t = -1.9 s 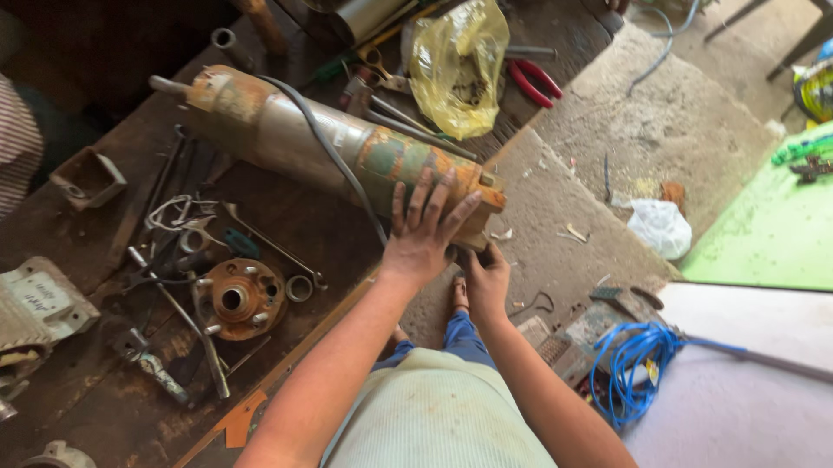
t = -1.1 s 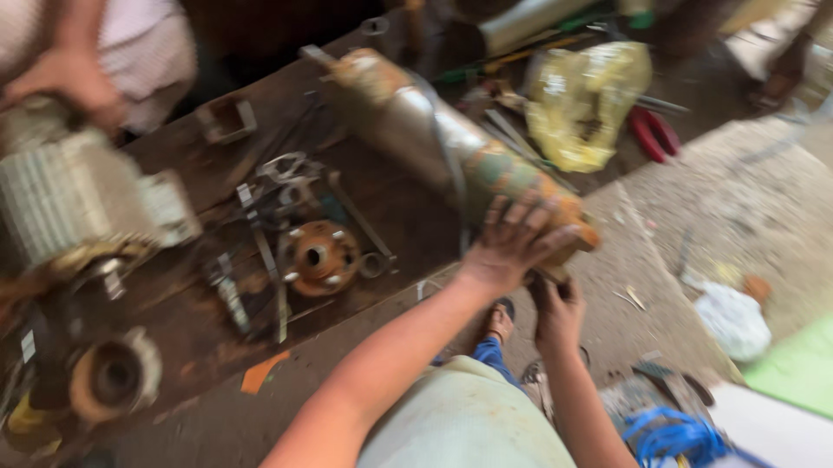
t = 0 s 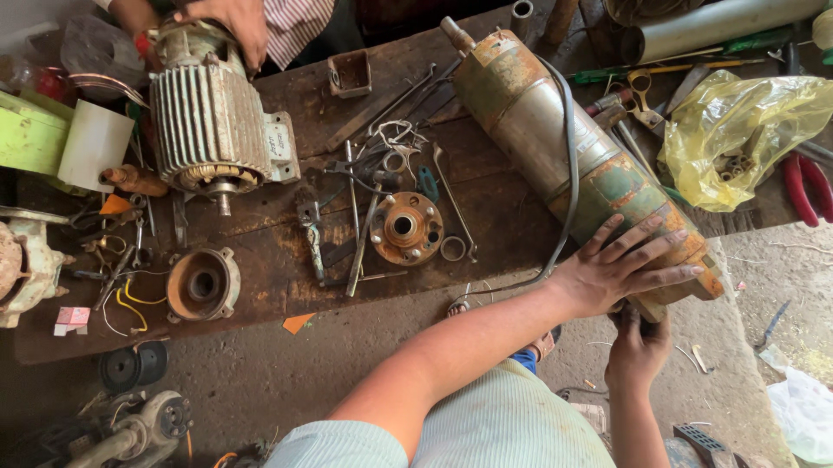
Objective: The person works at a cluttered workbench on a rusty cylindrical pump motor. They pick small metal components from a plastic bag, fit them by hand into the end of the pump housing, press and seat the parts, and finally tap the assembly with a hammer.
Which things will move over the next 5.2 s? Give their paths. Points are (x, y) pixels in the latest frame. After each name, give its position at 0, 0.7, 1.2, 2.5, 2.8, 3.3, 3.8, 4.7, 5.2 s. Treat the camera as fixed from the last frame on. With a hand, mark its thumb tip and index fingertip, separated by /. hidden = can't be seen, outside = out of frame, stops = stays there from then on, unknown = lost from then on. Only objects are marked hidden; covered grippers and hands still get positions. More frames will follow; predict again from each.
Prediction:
rusty cylindrical pump motor: (579, 166) (579, 165) (572, 164) (566, 152) (569, 150) (550, 156) (532, 167) (527, 165) (523, 166)
small metal nut: hidden hidden hidden hidden hidden (679, 334) (633, 287) stops
left hand: (639, 286)/(690, 273) (643, 286)/(692, 271) (638, 276)/(694, 267) (592, 286)/(671, 249) (599, 293)/(675, 251) (609, 316)/(643, 250) (613, 303)/(612, 248) stops
right hand: (635, 303)/(641, 290) (634, 302)/(637, 292) (630, 297)/(620, 297) (623, 299)/(612, 301) (616, 305)/(615, 307) (686, 332)/(679, 326) (634, 287)/(638, 290) (637, 286)/(642, 284) (637, 287)/(644, 285)

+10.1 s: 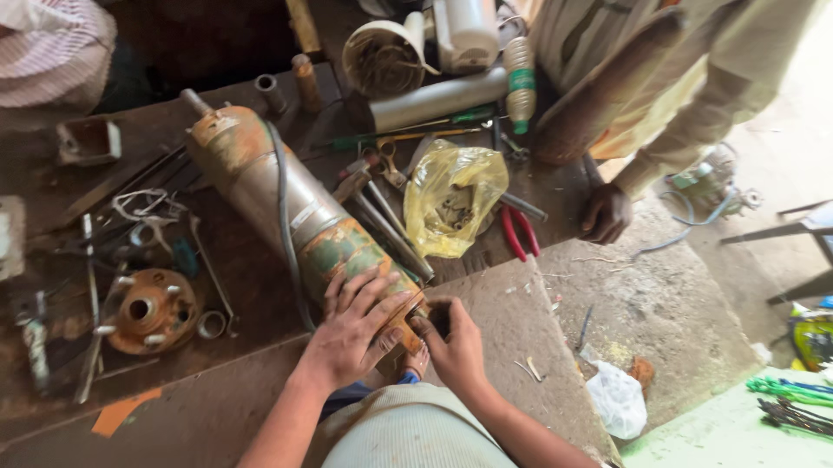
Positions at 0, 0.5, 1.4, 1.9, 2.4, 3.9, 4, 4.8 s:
rusty cylindrical pump motor: (302, 224) (315, 221) (339, 230) (337, 231) (339, 229) (313, 230) (308, 231) (295, 235)
left hand: (403, 334)/(407, 296) (448, 317)/(443, 302) (477, 323)/(476, 304) (479, 326)/(477, 303) (473, 324)/(472, 305) (361, 326)/(353, 311) (353, 334)/(344, 318) (410, 224)/(406, 216)
right hand: (418, 320)/(429, 313) (450, 322)/(456, 316) (481, 322)/(484, 317) (483, 324)/(487, 316) (476, 323)/(483, 315) (456, 221)/(462, 213) (455, 216)/(459, 206) (463, 233)/(446, 223)

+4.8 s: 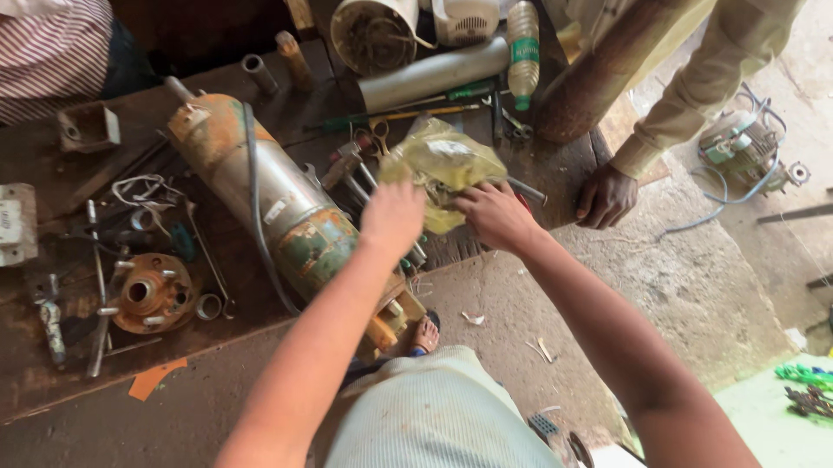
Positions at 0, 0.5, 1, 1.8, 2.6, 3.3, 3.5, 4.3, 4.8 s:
yellow plastic bag of nuts: (442, 175) (449, 184) (435, 176) (467, 198) (467, 205) (469, 206) (469, 205) (458, 209) (464, 206)
small metal nut: hidden hidden hidden hidden hidden hidden hidden (442, 226) (304, 275)
left hand: (413, 205)/(410, 196) (435, 236)/(422, 233) (408, 193)/(410, 163) (414, 214)/(439, 160) (423, 235)/(441, 195) (427, 230)/(449, 191) (427, 229)/(444, 194) (442, 224)/(436, 218) (303, 273)/(291, 278)
right hand: (469, 214)/(451, 203) (486, 244)/(479, 230) (474, 201)/(464, 189) (462, 263)/(485, 205) (446, 223)/(445, 201) (464, 227)/(466, 213) (465, 226)/(464, 215) (478, 231)/(478, 221) (515, 263)/(509, 255)

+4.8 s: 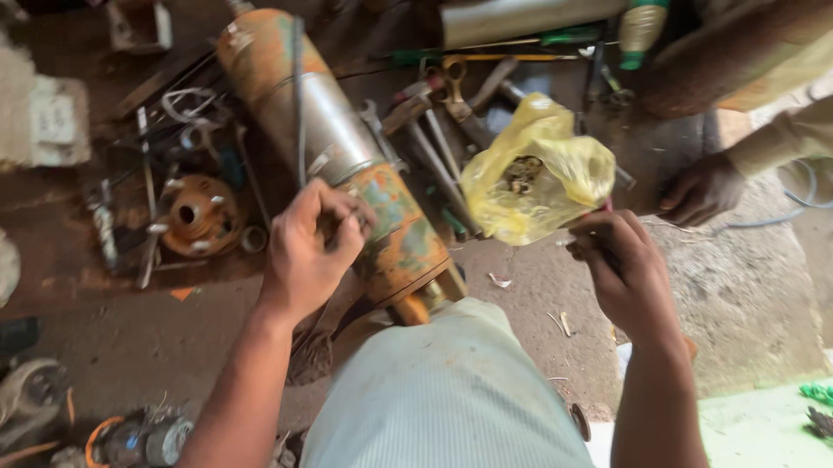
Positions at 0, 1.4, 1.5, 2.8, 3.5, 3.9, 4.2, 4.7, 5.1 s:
rusty cylindrical pump motor: (338, 162) (364, 153) (366, 154) (338, 148) (346, 153) (342, 154) (340, 157) (332, 158) (326, 157)
small metal nut: (357, 218) (405, 312) (407, 312) (436, 297) stops
small metal nut: hidden hidden hidden hidden hidden hidden hidden (471, 274) (443, 257)
left hand: (361, 220)/(347, 222) (422, 304)/(423, 298) (418, 300)/(419, 296) (390, 300)/(395, 299) (389, 298)/(394, 295) (385, 301)/(392, 293) (382, 295)/(386, 288) (376, 304)/(378, 300) (369, 306)/(373, 304)
right hand: (585, 243)/(580, 233) (487, 234)/(490, 226) (503, 239)/(505, 233) (455, 259)/(462, 250) (463, 268)/(461, 255) (549, 167)/(545, 155) (546, 145)/(540, 137) (477, 286)/(485, 264) (442, 268)/(436, 260)

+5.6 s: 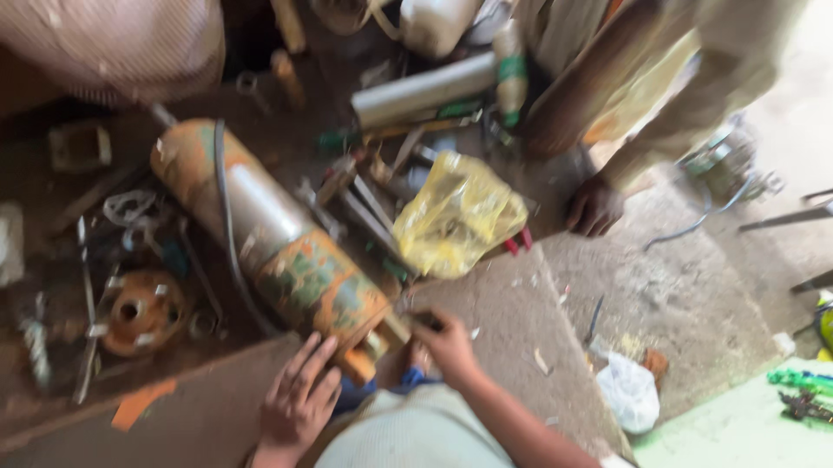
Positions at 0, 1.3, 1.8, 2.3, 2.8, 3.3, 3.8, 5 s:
rusty cylindrical pump motor: (271, 243) (235, 248) (239, 259) (246, 252) (268, 251) (277, 249) (278, 252) (266, 245)
left hand: (334, 376)/(336, 373) (301, 406)/(296, 407) (309, 409)/(303, 410) (313, 401)/(306, 405) (327, 383)/(326, 386) (330, 378)/(329, 379) stops
right hand: (410, 325)/(406, 313) (381, 352)/(380, 339) (376, 354)/(377, 348) (383, 339)/(389, 360) (396, 340)/(397, 330) (399, 322)/(399, 339) (398, 319)/(398, 328) (394, 318)/(395, 330)

